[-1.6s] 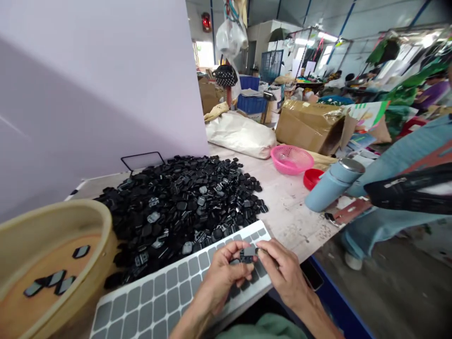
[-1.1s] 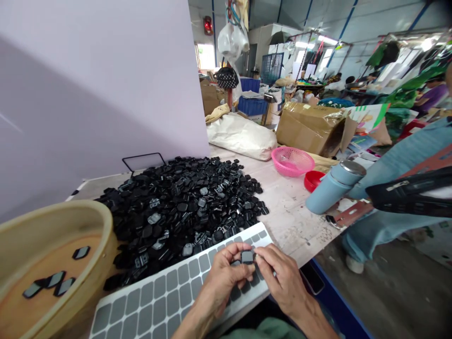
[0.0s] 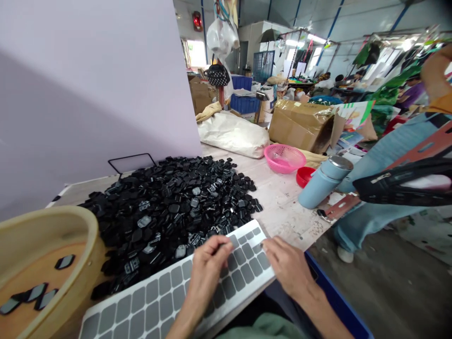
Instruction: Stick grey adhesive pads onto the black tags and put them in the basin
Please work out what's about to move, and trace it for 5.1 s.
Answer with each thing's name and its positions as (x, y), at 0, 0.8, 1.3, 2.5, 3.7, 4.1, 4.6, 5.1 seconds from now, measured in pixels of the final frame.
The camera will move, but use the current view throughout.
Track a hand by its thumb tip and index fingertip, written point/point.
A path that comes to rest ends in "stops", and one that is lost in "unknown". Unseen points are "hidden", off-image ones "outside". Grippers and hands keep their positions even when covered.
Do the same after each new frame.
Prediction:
black plastic tag: hidden hidden hidden (202, 268) (214, 268) hidden hidden hidden
grey adhesive pad: hidden hidden hidden (202, 268) (214, 267) hidden hidden hidden
black plastic tag: hidden hidden hidden (217, 249) (225, 261) hidden hidden hidden
grey adhesive pad: hidden hidden (256, 247) (221, 271) (225, 260) hidden hidden hidden
left hand: (230, 244)/(230, 245) (247, 279)/(252, 283) (179, 258)/(184, 251) (219, 268)/(219, 248) (235, 269)/(230, 252) (217, 250)/(219, 257) (247, 293)/(259, 274) (251, 291)/(265, 264)
right hand: (269, 249)/(263, 254) (256, 245)/(254, 248) (261, 245)/(259, 247) (225, 265)/(215, 248) (242, 261)/(232, 260) (266, 245)/(259, 245) (273, 252)/(271, 259) (275, 251)/(272, 257)

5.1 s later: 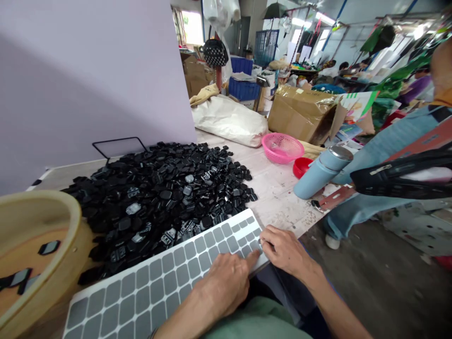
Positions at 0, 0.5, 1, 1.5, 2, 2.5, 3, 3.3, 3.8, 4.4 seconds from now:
black plastic tag: hidden hidden hidden (188, 250) (215, 251) (214, 257) (213, 259) (217, 260) (221, 259) (227, 259)
grey adhesive pad: hidden (262, 238) (255, 245) (247, 251) (238, 259) (227, 269) (228, 275) (225, 252) (221, 258) hidden
left hand: (241, 276)/(256, 251) (235, 286)/(247, 275) (141, 254)/(142, 254) (177, 267)/(186, 263) (211, 264)/(215, 262) (228, 264)/(226, 245) (221, 269)/(222, 247) (225, 269)/(226, 245) (228, 270)/(229, 246) (226, 257)/(231, 249)
right hand: (266, 239)/(263, 245) (267, 234)/(266, 235) (259, 243)/(258, 241) (238, 264)/(228, 248) (231, 281)/(217, 262) (230, 281)/(215, 262) (239, 275)/(221, 261) (242, 256)/(231, 249) (240, 260)/(226, 254) (239, 262)/(226, 260)

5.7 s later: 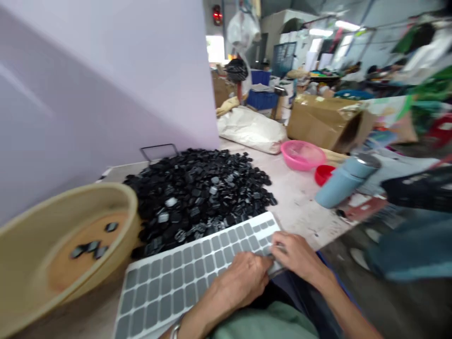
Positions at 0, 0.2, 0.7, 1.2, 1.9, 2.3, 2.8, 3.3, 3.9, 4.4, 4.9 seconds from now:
grey adhesive pad: hidden (283, 241) (280, 242) (270, 240) (252, 259) (248, 246) (247, 249) (247, 249) hidden hidden hidden
left hand: (265, 277)/(274, 283) (222, 252)/(228, 256) (128, 237)/(130, 226) unknown
right hand: (276, 246)/(277, 252) (287, 238)/(287, 242) (286, 243)/(283, 241) (277, 243)/(270, 240) (260, 266)/(247, 248) (263, 251)/(253, 246) (263, 254)/(252, 250) (263, 254)/(254, 257) (272, 248)/(264, 248) (263, 235)/(262, 239) (262, 231)/(263, 238)

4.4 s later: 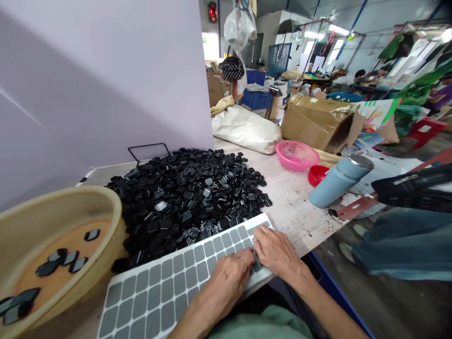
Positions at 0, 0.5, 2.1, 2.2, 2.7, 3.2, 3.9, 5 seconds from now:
grey adhesive pad: hidden (249, 238) hidden (243, 254) (237, 251) (237, 252) hidden hidden
right hand: (258, 240)/(257, 243) (257, 236)/(258, 242) (246, 272)/(233, 254) (252, 259)/(242, 246) (254, 252)/(244, 249) (255, 253)/(244, 252) (261, 253)/(251, 252) (252, 225)/(250, 231)

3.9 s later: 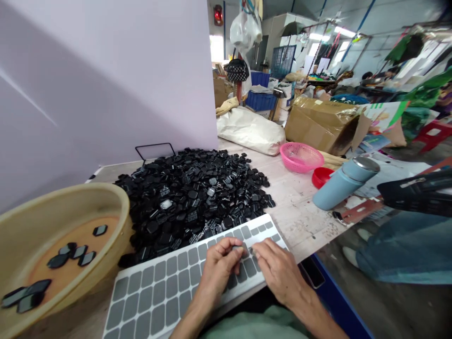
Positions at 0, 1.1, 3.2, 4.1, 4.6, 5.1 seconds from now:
left hand: (241, 245)/(239, 244) (245, 254)/(254, 258) (241, 241)/(247, 227) (251, 244)/(250, 230) stops
right hand: (265, 253)/(255, 252) (255, 226)/(254, 231) (253, 252)/(241, 236) (262, 238)/(253, 232) (259, 242)/(249, 237) (260, 240)/(250, 235)

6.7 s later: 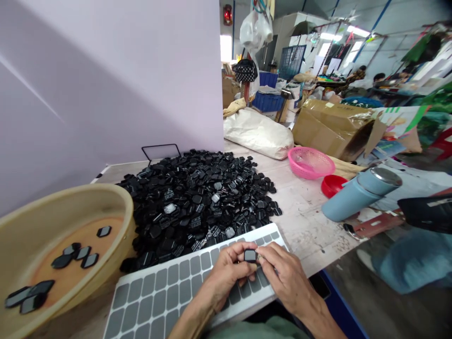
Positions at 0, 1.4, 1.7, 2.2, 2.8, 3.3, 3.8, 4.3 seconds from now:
black plastic tag: hidden hidden hidden hidden hidden (208, 237) (238, 263) (241, 262)
grey adhesive pad: hidden hidden (264, 272) (267, 257) (265, 258) (254, 253) (241, 258) (241, 260)
left hand: (258, 266)/(257, 248) (259, 293)/(270, 302) (256, 302)/(265, 305) (74, 238)/(67, 233) (165, 219)/(178, 210) (209, 237)/(210, 226) (246, 275)/(243, 252) (249, 274)/(246, 252)
right hand: (265, 258)/(255, 257) (274, 268)/(275, 274) (271, 265)/(277, 273) (274, 256)/(272, 257) (273, 256)/(268, 258) (266, 255)/(258, 250) (258, 262)/(248, 260) (259, 264)/(249, 262)

